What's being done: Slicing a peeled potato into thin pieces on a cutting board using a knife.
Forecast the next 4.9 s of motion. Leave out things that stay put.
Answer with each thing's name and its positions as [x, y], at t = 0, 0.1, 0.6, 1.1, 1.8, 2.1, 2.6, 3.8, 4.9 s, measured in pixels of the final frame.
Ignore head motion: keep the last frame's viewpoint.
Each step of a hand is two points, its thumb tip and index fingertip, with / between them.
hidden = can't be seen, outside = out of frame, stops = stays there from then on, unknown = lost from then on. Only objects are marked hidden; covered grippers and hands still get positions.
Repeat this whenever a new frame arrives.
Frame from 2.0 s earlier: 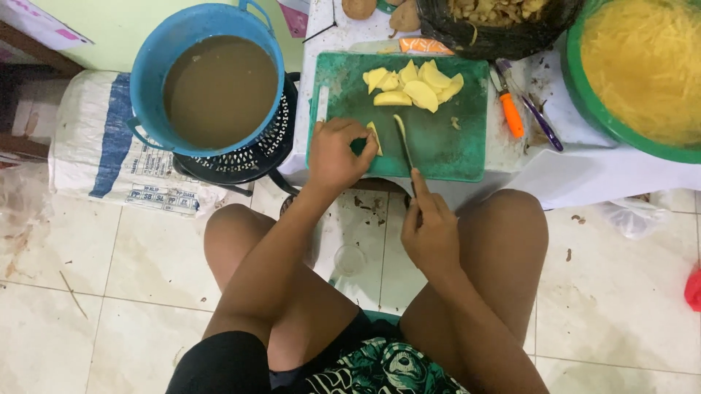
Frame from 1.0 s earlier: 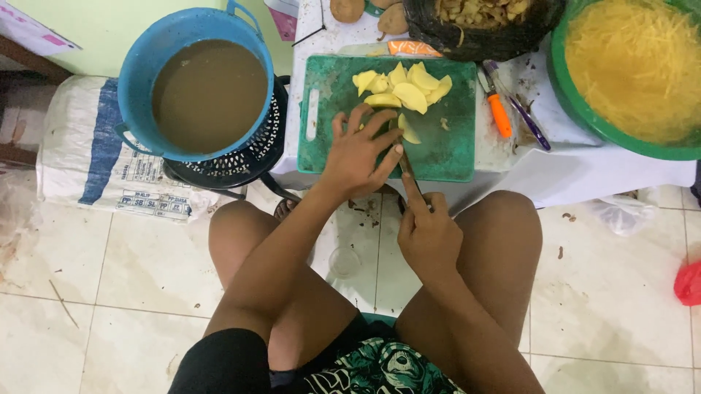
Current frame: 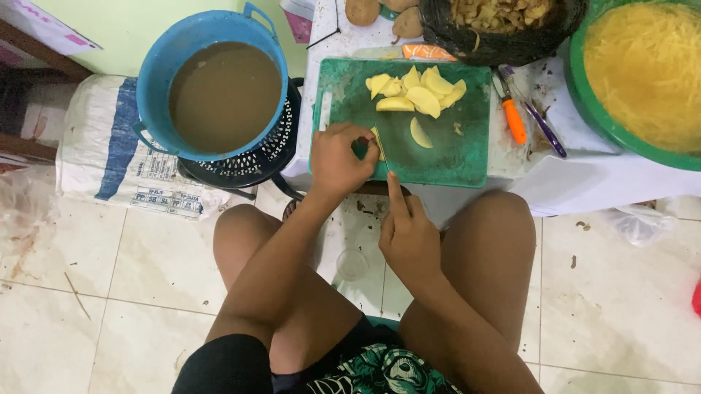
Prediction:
black-handled kitchen knife: [388, 166] [387, 167] [387, 164] [386, 162] [382, 153] [384, 167] [421, 168] [387, 162] [383, 162]
left hand: [372, 141]/[373, 140] [373, 141]/[373, 140] [373, 142]/[373, 139] [373, 142]/[372, 139] [370, 140]/[371, 140] [369, 141]/[371, 141] [402, 157]/[408, 144] [370, 141]/[368, 139] [374, 142]/[369, 143]
right hand: [399, 210]/[392, 173] [398, 210]/[391, 174] [396, 210]/[388, 171] [397, 208]/[389, 168] [388, 197]/[384, 159] [395, 213]/[389, 175] [431, 210]/[420, 177] [397, 208]/[391, 172] [391, 205]/[385, 166]

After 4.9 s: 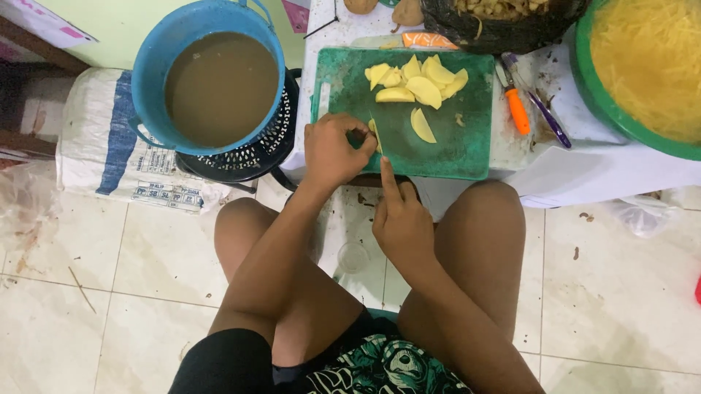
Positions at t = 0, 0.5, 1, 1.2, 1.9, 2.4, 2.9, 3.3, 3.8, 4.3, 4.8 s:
black-handled kitchen knife: [382, 153] [383, 160] [381, 148] [381, 147] [413, 160] [419, 162] [402, 155] [383, 159] [381, 159] [381, 156] [379, 148]
thin potato slice: hidden hidden hidden hidden [406, 126] [423, 125] [414, 126] stops
left hand: [373, 133]/[368, 134] [370, 130]/[368, 133] [368, 130]/[367, 131] [370, 129]/[367, 131] [397, 135]/[404, 126] [417, 136]/[422, 124] [368, 127]/[373, 120] [370, 128]/[368, 127] stops
right hand: [391, 198]/[384, 158] [396, 206]/[388, 168] [389, 193]/[384, 154] [387, 191]/[383, 151] [428, 201]/[416, 172] [429, 203]/[423, 172] [410, 202]/[406, 168] [396, 206]/[387, 168] [391, 206]/[383, 167] [389, 204]/[381, 164] [384, 196]/[380, 155]

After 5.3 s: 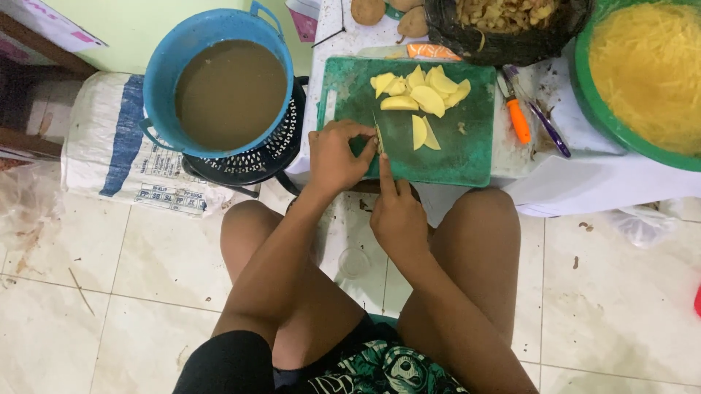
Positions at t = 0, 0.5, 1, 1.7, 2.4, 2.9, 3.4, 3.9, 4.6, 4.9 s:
black-handled kitchen knife: [381, 149] [392, 168] [421, 164] [411, 161] [391, 162] stops
thin potato slice: hidden [385, 137] [418, 129] [428, 128] stops
left hand: [374, 139]/[376, 136] [374, 138]/[376, 136] [407, 147]/[414, 134] [363, 138]/[388, 132] [373, 141]/[377, 138] stops
right hand: [386, 195]/[383, 156] [404, 216]/[397, 179] [432, 209]/[421, 177] [422, 202]/[416, 171] [396, 203]/[397, 169] [396, 205]/[395, 167] stops

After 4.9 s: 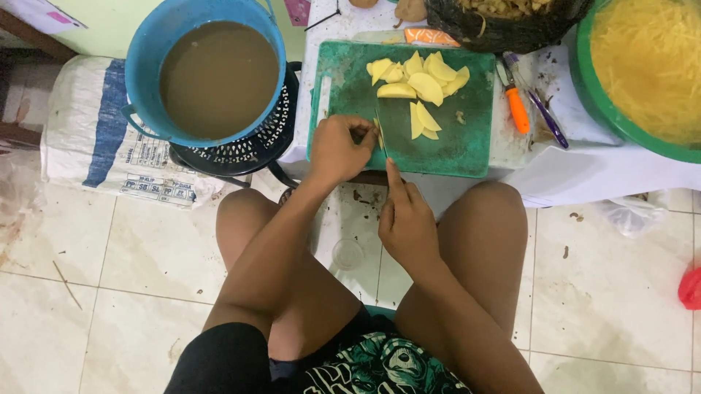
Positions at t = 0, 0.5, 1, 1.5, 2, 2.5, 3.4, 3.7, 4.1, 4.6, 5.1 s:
black-handled kitchen knife: [386, 152] [385, 151] [381, 141] [391, 170] [416, 171] [427, 166] [464, 159] [457, 156] [403, 159] [380, 152] [381, 150]
peeled potato wedge: [377, 131] [377, 131] [377, 133] [377, 132] [376, 133] [401, 117] [413, 121] [413, 121] hidden hidden hidden
peeled potato wedge: [396, 91] [396, 91] [396, 91] [396, 91] [396, 91] [396, 91] [399, 91] [398, 88] [358, 110] [370, 131] [372, 128]
left hand: [373, 132]/[374, 129] [373, 131]/[374, 128] [373, 130]/[373, 128] [373, 133]/[375, 133] [371, 135]/[369, 128] [387, 120]/[400, 113] [391, 102]/[397, 80] [389, 94]/[390, 82] [358, 113]/[351, 109] [367, 132]/[368, 128] [371, 124]/[367, 125]
right hand: [396, 199]/[389, 162] [394, 195]/[387, 157] [389, 187]/[385, 149] [405, 221]/[398, 182] [431, 211]/[417, 179] [443, 208]/[429, 180] [474, 208]/[472, 175] [465, 198]/[465, 166] [416, 193]/[413, 158] [387, 192]/[386, 155] [388, 193]/[386, 157]

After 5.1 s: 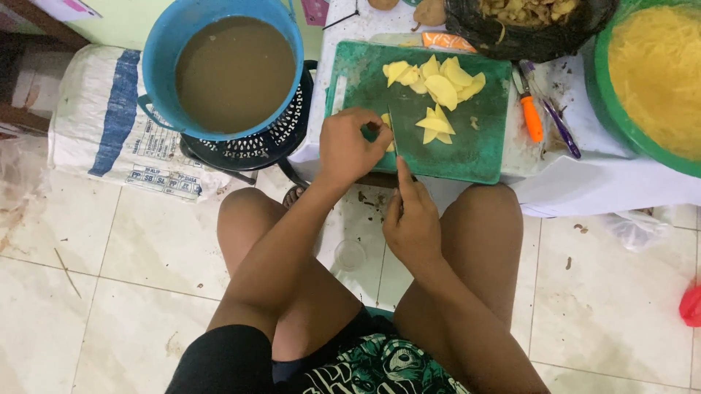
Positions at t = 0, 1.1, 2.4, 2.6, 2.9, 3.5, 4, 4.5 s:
black-handled kitchen knife: [395, 152] [395, 152] [390, 142] [393, 152] [411, 161] [433, 154] [426, 152] [395, 154]
thin potato slice: hidden hidden hidden hidden [405, 124] [432, 118] [438, 121] [438, 121]
left hand: [387, 125]/[383, 126] [385, 126]/[383, 128] [383, 127]/[381, 126] [382, 127]/[381, 127] [382, 127]/[381, 125] [429, 141]/[430, 119] [408, 121]/[414, 100] [382, 127]/[382, 126]
right hand: [401, 195]/[401, 160] [401, 197]/[399, 159] [394, 185]/[394, 148] [396, 196]/[396, 158] [418, 204]/[413, 171] [440, 195]/[430, 166] [430, 195]/[429, 161] [398, 200]/[399, 161]

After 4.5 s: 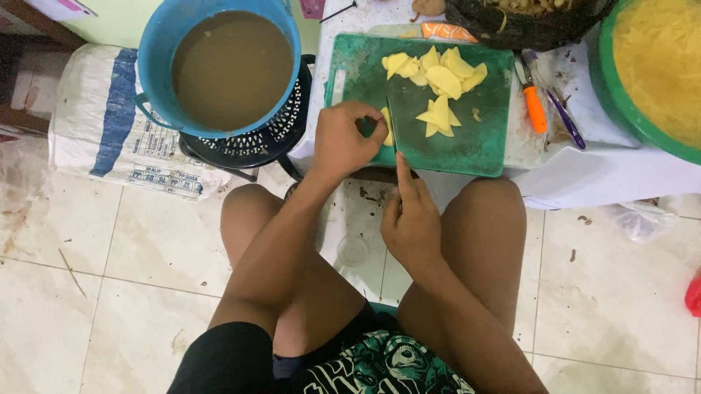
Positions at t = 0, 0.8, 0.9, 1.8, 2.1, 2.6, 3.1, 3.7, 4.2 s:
black-handled kitchen knife: [395, 148] [394, 149] [394, 149] [393, 151] [389, 140] [398, 158] [403, 155] [421, 132] [404, 137]
right hand: [400, 194]/[400, 154] [402, 197]/[400, 157] [401, 196]/[399, 155] [399, 198]/[396, 159] [393, 186]/[393, 147] [409, 205]/[405, 167] [413, 196]/[408, 162] [422, 176]/[422, 138] [412, 186]/[410, 147]

